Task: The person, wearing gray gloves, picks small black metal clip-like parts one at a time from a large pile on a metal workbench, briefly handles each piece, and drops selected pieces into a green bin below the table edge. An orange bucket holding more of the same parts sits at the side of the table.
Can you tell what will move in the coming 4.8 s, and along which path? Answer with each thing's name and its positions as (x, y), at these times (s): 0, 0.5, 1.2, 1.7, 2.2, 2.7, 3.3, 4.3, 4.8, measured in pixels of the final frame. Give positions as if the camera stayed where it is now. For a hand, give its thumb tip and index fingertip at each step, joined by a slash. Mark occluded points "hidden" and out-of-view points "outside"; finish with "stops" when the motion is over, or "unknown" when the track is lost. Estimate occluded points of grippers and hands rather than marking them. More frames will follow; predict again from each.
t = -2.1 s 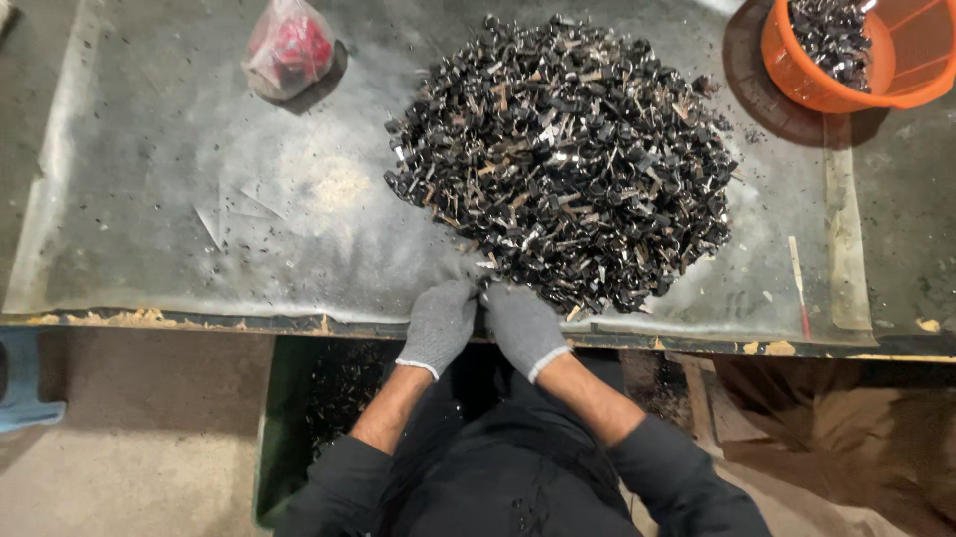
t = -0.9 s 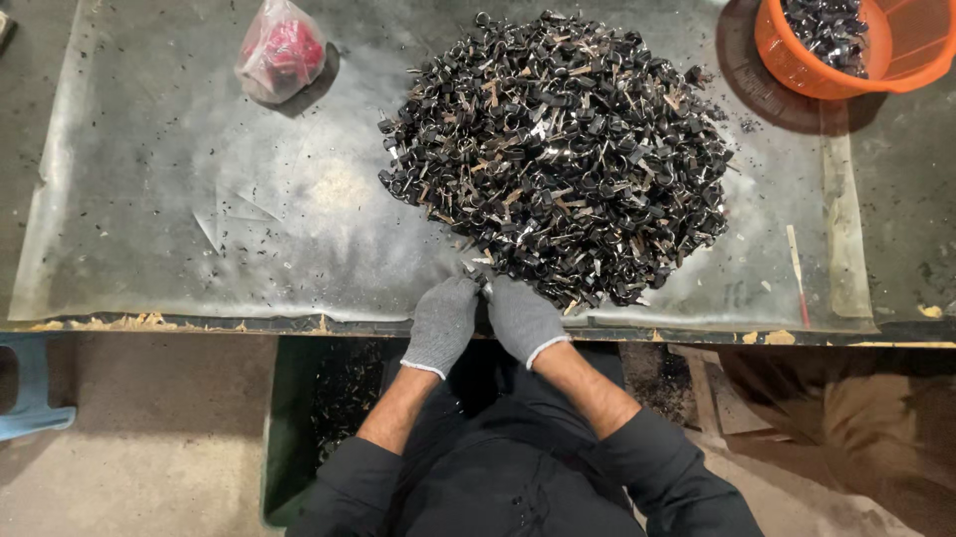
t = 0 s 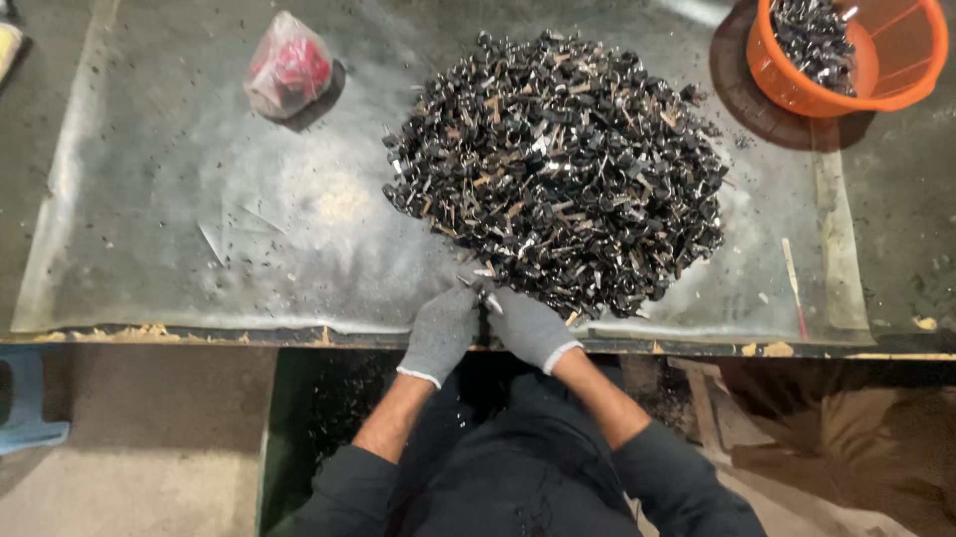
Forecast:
left hand: (471, 307)/(475, 299) (467, 312)/(467, 279) (475, 317)/(467, 314) (479, 317)/(468, 321) (430, 309)/(427, 309) (468, 299)/(466, 284) (468, 309)/(468, 292) (468, 306)/(477, 293) (464, 312)/(477, 289)

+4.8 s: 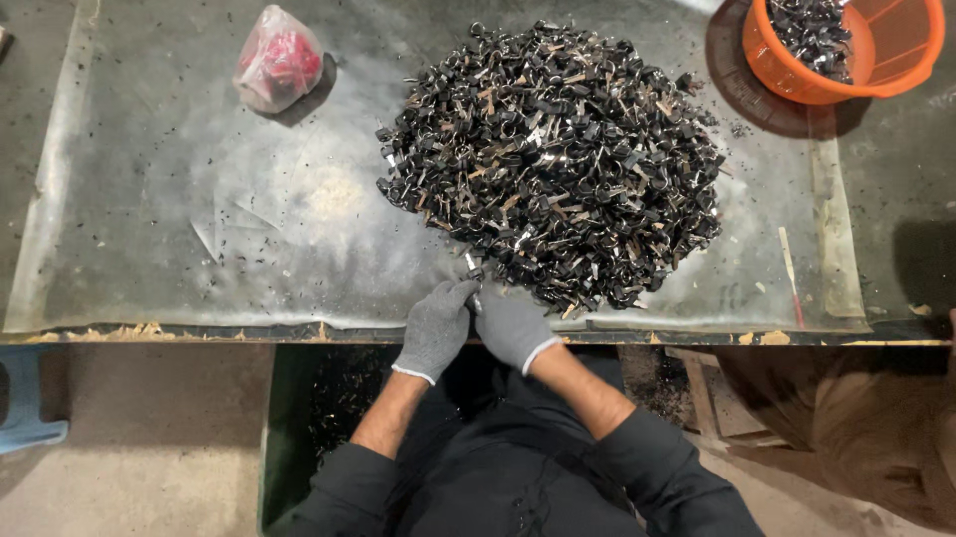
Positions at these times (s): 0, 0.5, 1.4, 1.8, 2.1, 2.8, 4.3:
small bunch of black and silver metal clips: (478, 303) (490, 306) (478, 312) (498, 300) (482, 303) (476, 294) (485, 300)
left hand: (460, 306)/(473, 283) (464, 306)/(459, 304) (461, 310)/(456, 316) (466, 299)/(468, 280) (466, 304)/(459, 293) (464, 303)/(466, 278) (466, 304)/(469, 292)
right hand: (484, 305)/(487, 289) (493, 313)/(496, 291) (481, 327)/(483, 301) (493, 317)/(493, 310) (479, 319)/(487, 300) (489, 303)/(492, 299) (489, 312)/(499, 303)

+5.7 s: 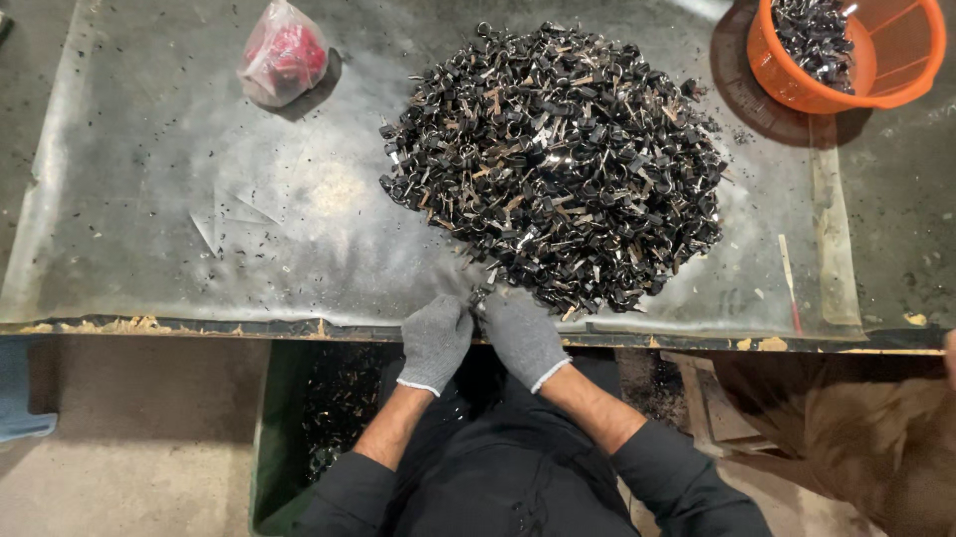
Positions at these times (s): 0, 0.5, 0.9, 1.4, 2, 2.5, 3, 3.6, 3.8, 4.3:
small bunch of black and silver metal clips: (481, 304) (485, 301) (485, 306) (498, 300) (491, 303) (484, 296) (489, 297) (482, 299) (494, 288) (484, 307)
left hand: (466, 311)/(462, 313) (464, 311)/(458, 302) (478, 263)/(472, 256) (476, 304)/(477, 287) (472, 302)/(470, 292) (470, 299)/(473, 284) (469, 303)/(475, 292) (467, 305)/(476, 281) (465, 306)/(465, 281) (471, 312)/(464, 310)
right hand: (490, 312)/(500, 304) (482, 315)/(477, 281) (488, 318)/(493, 300) (500, 314)/(501, 296) (486, 312)/(487, 299) (491, 301)/(500, 296) (489, 312)/(497, 306) (493, 305)/(499, 299) (484, 296)/(490, 285) (494, 316)/(499, 308)

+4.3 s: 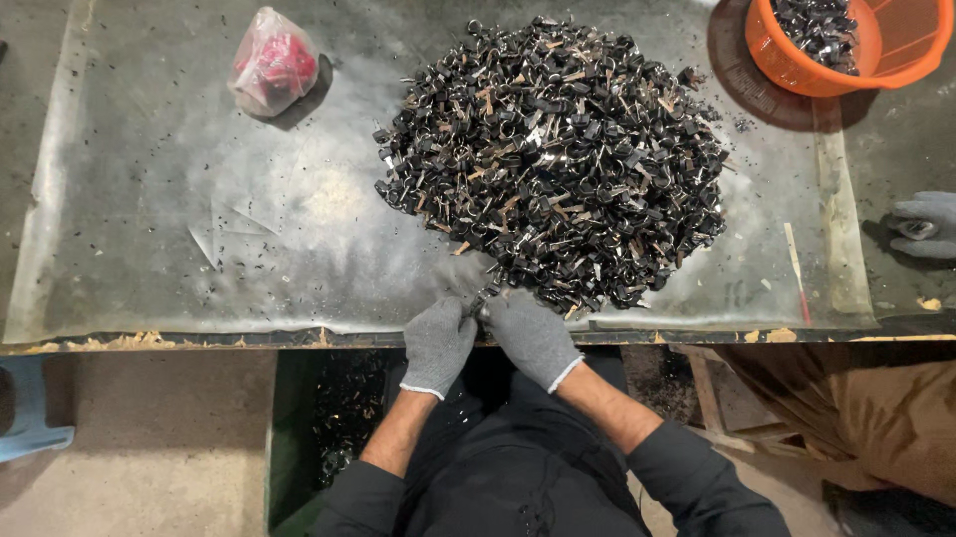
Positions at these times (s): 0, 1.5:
left hand: (471, 315)/(463, 314) (478, 310)/(483, 260)
right hand: (494, 319)/(499, 310) (495, 342)/(507, 315)

